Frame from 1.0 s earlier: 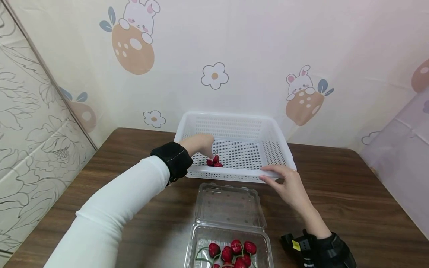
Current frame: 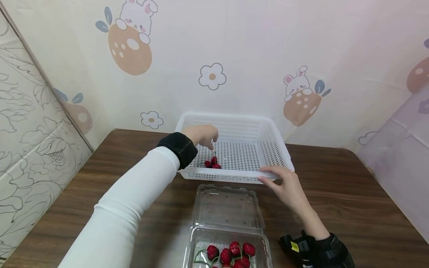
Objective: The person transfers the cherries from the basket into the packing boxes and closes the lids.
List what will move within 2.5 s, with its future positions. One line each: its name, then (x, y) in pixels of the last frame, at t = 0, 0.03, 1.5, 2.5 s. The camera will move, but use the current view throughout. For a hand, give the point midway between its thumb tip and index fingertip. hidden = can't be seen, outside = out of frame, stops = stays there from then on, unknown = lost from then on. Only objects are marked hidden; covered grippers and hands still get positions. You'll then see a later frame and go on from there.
left hand: (221, 147) (221, 147) (221, 158) unknown

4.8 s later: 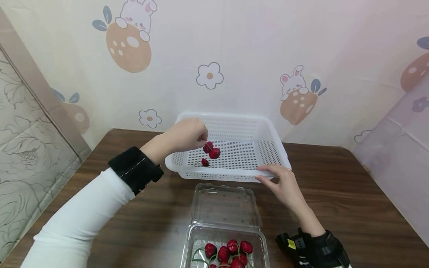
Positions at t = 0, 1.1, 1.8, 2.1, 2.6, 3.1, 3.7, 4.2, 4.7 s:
bunch of red cherries: hidden (214, 202) (213, 239) (211, 239) (212, 242) (208, 240) stops

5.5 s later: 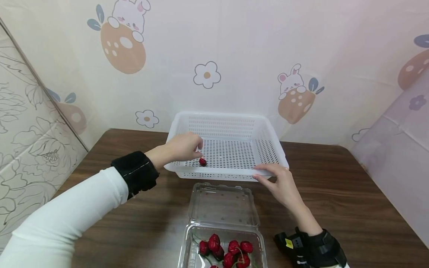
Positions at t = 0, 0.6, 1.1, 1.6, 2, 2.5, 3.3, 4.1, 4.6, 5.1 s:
bunch of dark red cherries: (202, 162) (202, 162) (202, 162) (206, 161) (206, 162) (208, 165) (208, 165) (207, 157) (209, 149) (212, 146)
left hand: (207, 154) (207, 161) (207, 164) (212, 166) (213, 166) (213, 168) (213, 168) (209, 163) (210, 156) (215, 156)

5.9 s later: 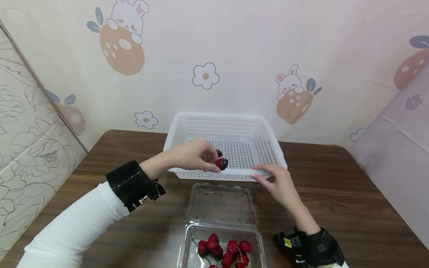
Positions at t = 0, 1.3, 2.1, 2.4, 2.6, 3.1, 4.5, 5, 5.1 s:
bunch of dark red cherries: (221, 160) (230, 244) (227, 257) (226, 260) (226, 260) (225, 254) stops
left hand: (224, 172) (228, 254) (225, 266) (222, 264) (220, 264) (225, 262) (197, 207) stops
right hand: (260, 174) (260, 174) (261, 174) (261, 173) (261, 173) (261, 173) (269, 200) (264, 209) (262, 210)

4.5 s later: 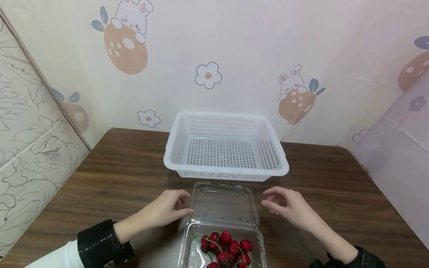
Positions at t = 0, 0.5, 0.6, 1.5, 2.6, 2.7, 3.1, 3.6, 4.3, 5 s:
clear plastic clamshell box: (223, 231) (223, 231) (223, 231) (226, 240) (227, 227) (227, 226) (228, 227) (228, 231) stops
left hand: (198, 206) (199, 204) (200, 204) (197, 215) (199, 202) (199, 201) (198, 201) (196, 209) (193, 212) (189, 214)
right hand: (271, 200) (265, 209) (263, 210) (269, 218) (269, 205) (270, 204) (270, 205) (271, 216) (270, 219) (274, 227)

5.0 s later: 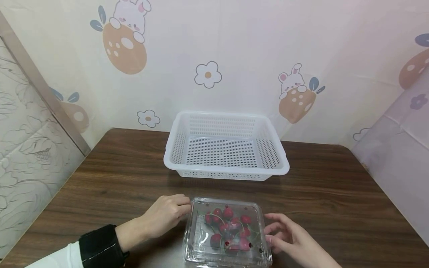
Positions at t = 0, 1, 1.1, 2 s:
clear plastic clamshell box: (227, 232) (226, 231) (226, 229) (229, 224)
left hand: (190, 214) (193, 213) (192, 213) (197, 233)
right hand: (274, 227) (271, 242) (271, 241) (271, 229)

